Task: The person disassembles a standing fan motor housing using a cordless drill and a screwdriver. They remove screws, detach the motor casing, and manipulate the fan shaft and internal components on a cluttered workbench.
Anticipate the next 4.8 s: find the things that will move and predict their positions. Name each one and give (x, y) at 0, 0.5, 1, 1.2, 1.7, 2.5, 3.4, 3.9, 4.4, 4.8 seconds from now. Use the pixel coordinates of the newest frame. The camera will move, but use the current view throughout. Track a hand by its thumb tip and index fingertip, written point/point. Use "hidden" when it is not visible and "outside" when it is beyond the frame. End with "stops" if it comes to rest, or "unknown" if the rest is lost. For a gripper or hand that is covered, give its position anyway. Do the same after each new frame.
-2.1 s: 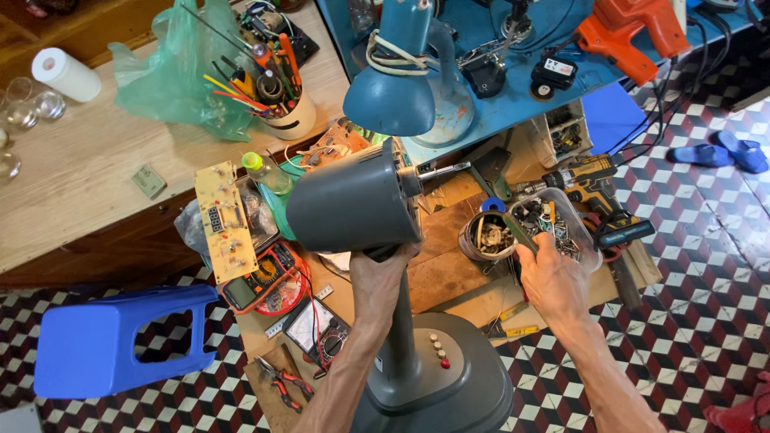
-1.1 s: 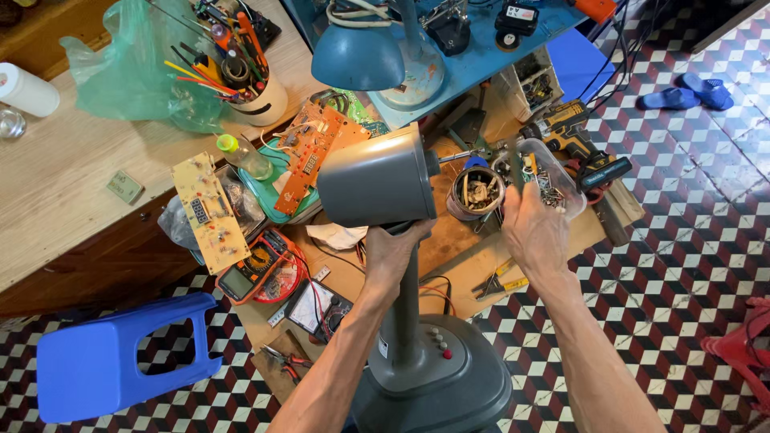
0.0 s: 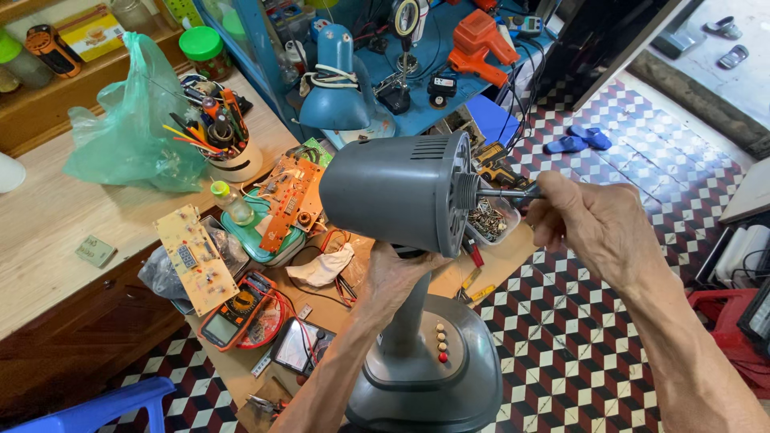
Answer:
gray fan without blades: (403, 247) (412, 252) (415, 253) (417, 254) (423, 258) (420, 258) (417, 257) (415, 255) (407, 251) (399, 249)
left hand: (446, 254)/(432, 227) (458, 261)/(449, 236) (461, 265)/(451, 241) (464, 266)/(456, 243) (472, 270)/(462, 247) (470, 268)/(458, 245) (467, 264)/(457, 244) (465, 263)/(456, 243) (454, 258)/(445, 236) (448, 260)/(439, 233)
right hand: (549, 181)/(533, 218) (552, 210)/(553, 223) (630, 187)/(601, 271) (612, 197)/(584, 248) (621, 192)/(584, 254) (577, 213)/(564, 226) (570, 202)/(562, 242) (568, 200)/(556, 241) (563, 197)/(551, 220) (539, 208)/(533, 202)

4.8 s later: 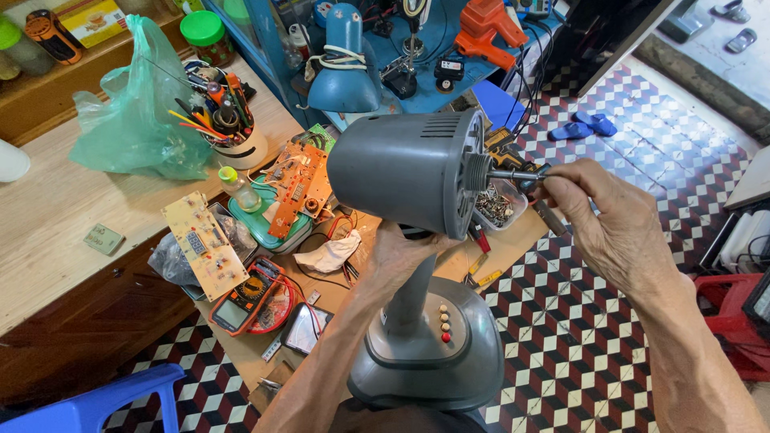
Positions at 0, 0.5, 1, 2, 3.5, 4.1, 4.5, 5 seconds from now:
gray fan without blades: (409, 231) (360, 237) (357, 293) (392, 285) (382, 277) (364, 241) (375, 238) (379, 237)
flat metal file with red handle: (479, 235) (479, 235) (465, 227) (447, 206) (450, 204) (470, 217) stops
left hand: (458, 241)/(449, 214) (383, 222)/(382, 227) (368, 233)/(373, 261) (392, 238)/(402, 264) (391, 232)/(396, 252) (407, 226)/(388, 211) (416, 229)/(396, 212) (422, 230)/(400, 212)
right hand: (552, 185)/(546, 180) (476, 176)/(476, 183) (450, 207)/(447, 195) (452, 223)/(456, 227) (442, 202)/(452, 193) (456, 163)/(448, 158) (500, 118)/(491, 179) (512, 117)/(498, 177)

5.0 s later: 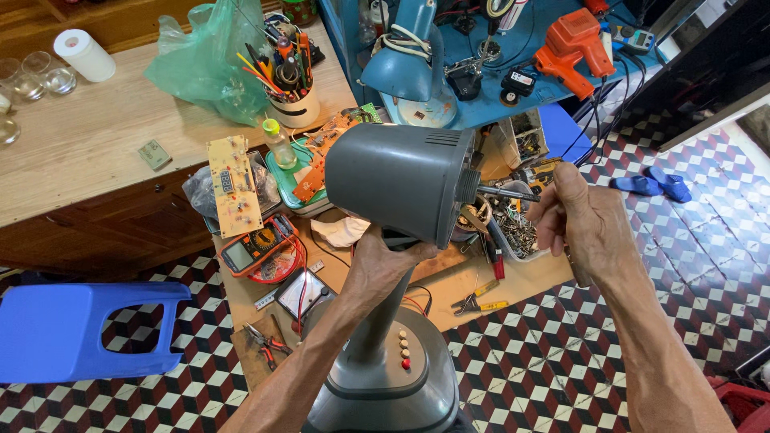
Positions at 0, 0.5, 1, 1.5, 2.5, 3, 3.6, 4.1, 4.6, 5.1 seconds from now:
gray fan without blades: (393, 244) (396, 243) (401, 242) (408, 244) (415, 208) (369, 216) (391, 216) (395, 221) (390, 218) (388, 221)
left hand: (437, 251)/(422, 226) (439, 252)/(422, 226) (444, 250)/(430, 225) (456, 255)/(441, 227) (443, 230)/(445, 184) (387, 228)/(386, 194) (403, 183)/(348, 138) (377, 174)/(347, 146) (323, 204)/(322, 191) (349, 227)/(338, 210)
right hand: (570, 166)/(536, 222) (528, 210)/(526, 200) (600, 170)/(581, 254) (562, 184)/(554, 192) (439, 221)/(481, 152) (368, 233)/(405, 157) (407, 229)/(446, 171) (462, 257)/(470, 251) (460, 250)/(463, 252) (457, 261)/(457, 265)

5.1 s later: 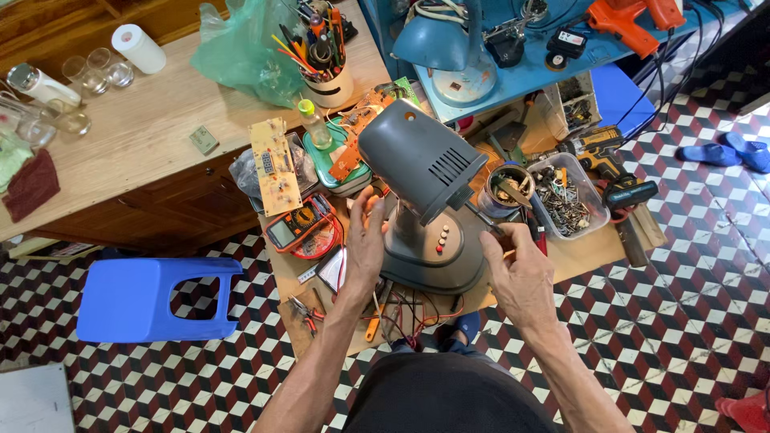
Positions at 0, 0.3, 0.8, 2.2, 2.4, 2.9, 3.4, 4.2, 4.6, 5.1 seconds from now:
gray fan without blades: (421, 196) (424, 197) (422, 197) (467, 194) (465, 196) (463, 186) (446, 180) (444, 199) stops
white fan power cord with plug: hidden hidden hidden hidden hidden (392, 251) (392, 251) (392, 251) (370, 275) (398, 291)
left hand: (381, 204)/(371, 187) (423, 219)/(398, 196) (429, 213)/(414, 201) (450, 252)/(478, 253) (466, 253)/(500, 257) (477, 251)/(496, 253) (446, 227)/(465, 227) (386, 236)/(388, 237) (377, 310)/(366, 305) (412, 310)/(418, 315)
right hand: (493, 236)/(494, 240) (503, 221)/(489, 257) (480, 242)/(486, 241) (507, 263)/(465, 296) (539, 284)/(480, 314) (546, 282)/(506, 304) (555, 252)/(538, 273) (551, 273)/(542, 293) (560, 286)/(556, 306) (472, 351)/(469, 331)

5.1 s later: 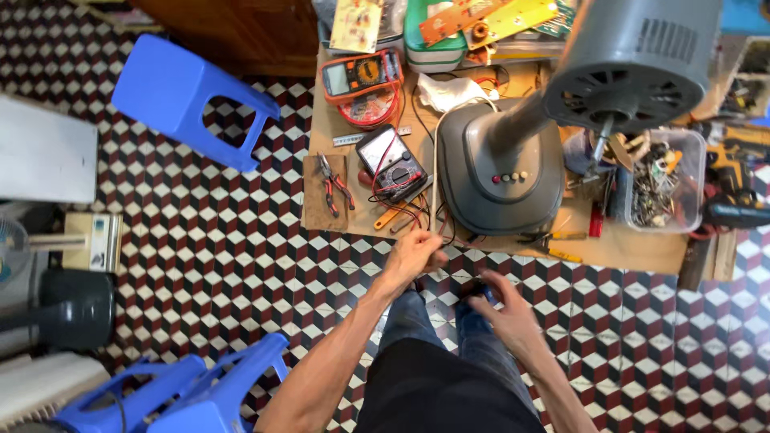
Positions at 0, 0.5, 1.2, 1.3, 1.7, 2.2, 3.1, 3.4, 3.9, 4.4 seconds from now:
white fan power cord with plug: (433, 210) (507, 211) (763, 243) outside outside outside outside outside outside outside
left hand: (438, 234)/(441, 242) outside outside outside outside (676, 235)/(678, 253) outside outside outside outside
right hand: (479, 298)/(484, 279) (547, 354)/(539, 358) outside outside outside outside outside outside outside outside

